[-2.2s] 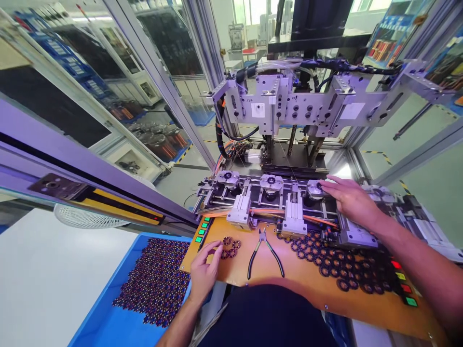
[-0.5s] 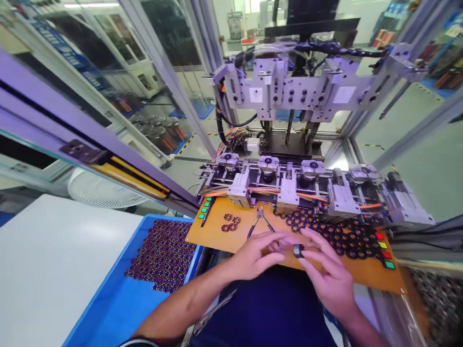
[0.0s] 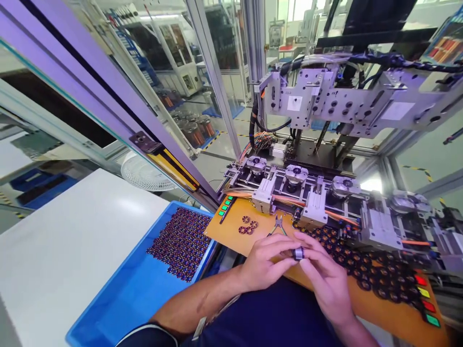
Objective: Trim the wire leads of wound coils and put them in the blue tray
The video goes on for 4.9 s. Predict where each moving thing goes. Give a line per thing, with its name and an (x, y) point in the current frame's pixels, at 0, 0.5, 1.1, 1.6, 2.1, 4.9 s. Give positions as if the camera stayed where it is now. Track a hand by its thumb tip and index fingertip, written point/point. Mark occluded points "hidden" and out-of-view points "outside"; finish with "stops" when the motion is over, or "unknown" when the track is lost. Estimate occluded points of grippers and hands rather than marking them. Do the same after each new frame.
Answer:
black unwound ring core: (299, 254) (430, 192) (405, 198) (402, 198) (400, 200) hidden
left hand: (297, 260)/(305, 247) (245, 221)/(241, 215) (240, 224)/(234, 222) (243, 225)/(235, 220) (242, 224)/(235, 218) (226, 247)/(233, 232)
right hand: (300, 258)/(294, 259) (432, 195)/(425, 199) (414, 199)/(411, 200) (414, 200)/(407, 200) (432, 208)/(409, 200) unknown

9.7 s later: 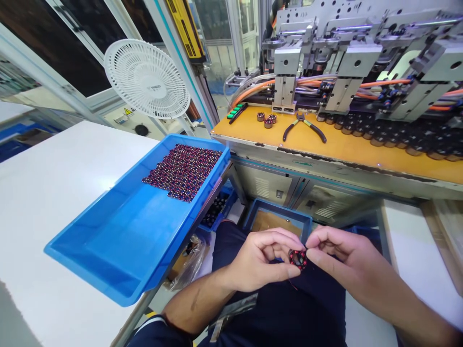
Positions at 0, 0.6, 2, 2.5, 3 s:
red wire wound coil: (298, 259) (299, 263) (297, 271) (300, 261) (303, 247)
left hand: (300, 281)/(303, 254) (301, 286)/(302, 254) (298, 320)/(303, 266) (308, 294)/(310, 258) (302, 271)/(301, 249)
right hand: (304, 249)/(308, 259) (309, 257)/(315, 277) (312, 279)/(308, 283) (321, 261)/(314, 269) (323, 252)/(315, 260)

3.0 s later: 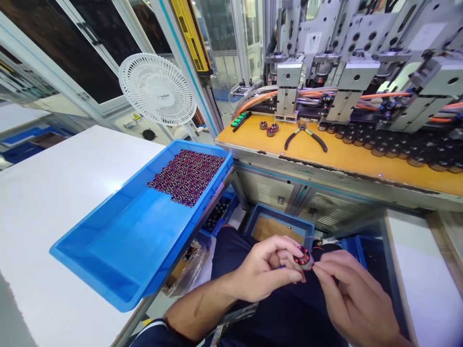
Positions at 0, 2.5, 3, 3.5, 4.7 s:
red wire wound coil: (304, 257) (301, 281) (309, 271) (297, 269) (302, 261)
left hand: (302, 282)/(301, 260) (286, 327)/(281, 272) (299, 299)/(310, 261) (306, 301)/(293, 264) (317, 289)/(310, 252)

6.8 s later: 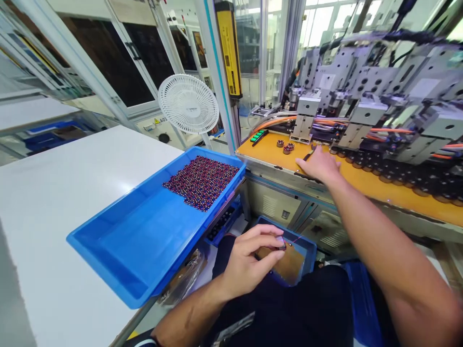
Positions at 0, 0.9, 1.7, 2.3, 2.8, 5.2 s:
wire cutters with green-black handles: (314, 154) (319, 287) (316, 285) (315, 284) (321, 287) hidden
red wire wound coil: (279, 244) (291, 248) (292, 252) (292, 252) (293, 253) (170, 208)
left hand: (283, 253)/(285, 248) (294, 260)/(296, 253) (296, 263)/(297, 256) (296, 263)/(296, 257) (296, 266)/(283, 254) (175, 200)/(177, 201)
right hand: (296, 156)/(317, 152) (329, 327)/(312, 284) (324, 316)/(314, 279) (320, 308)/(307, 278) (333, 328)/(319, 282) unknown

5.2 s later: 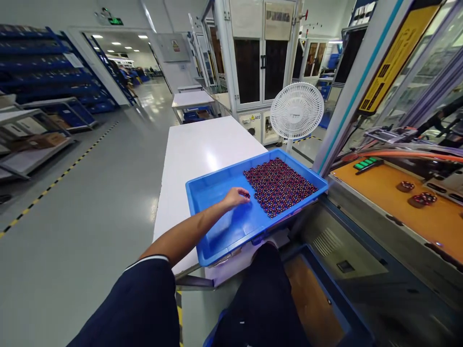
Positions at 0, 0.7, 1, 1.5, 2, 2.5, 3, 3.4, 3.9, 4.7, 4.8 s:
red wire wound coil: (418, 201) (418, 201) (418, 201) (418, 201) (402, 197) outside outside outside outside outside outside
left hand: (251, 191)/(251, 192) (257, 190)/(255, 187) (262, 186)/(260, 183) (413, 207)/(411, 188) (409, 207)/(412, 181) outside/(439, 234) outside outside/(437, 323) outside outside outside

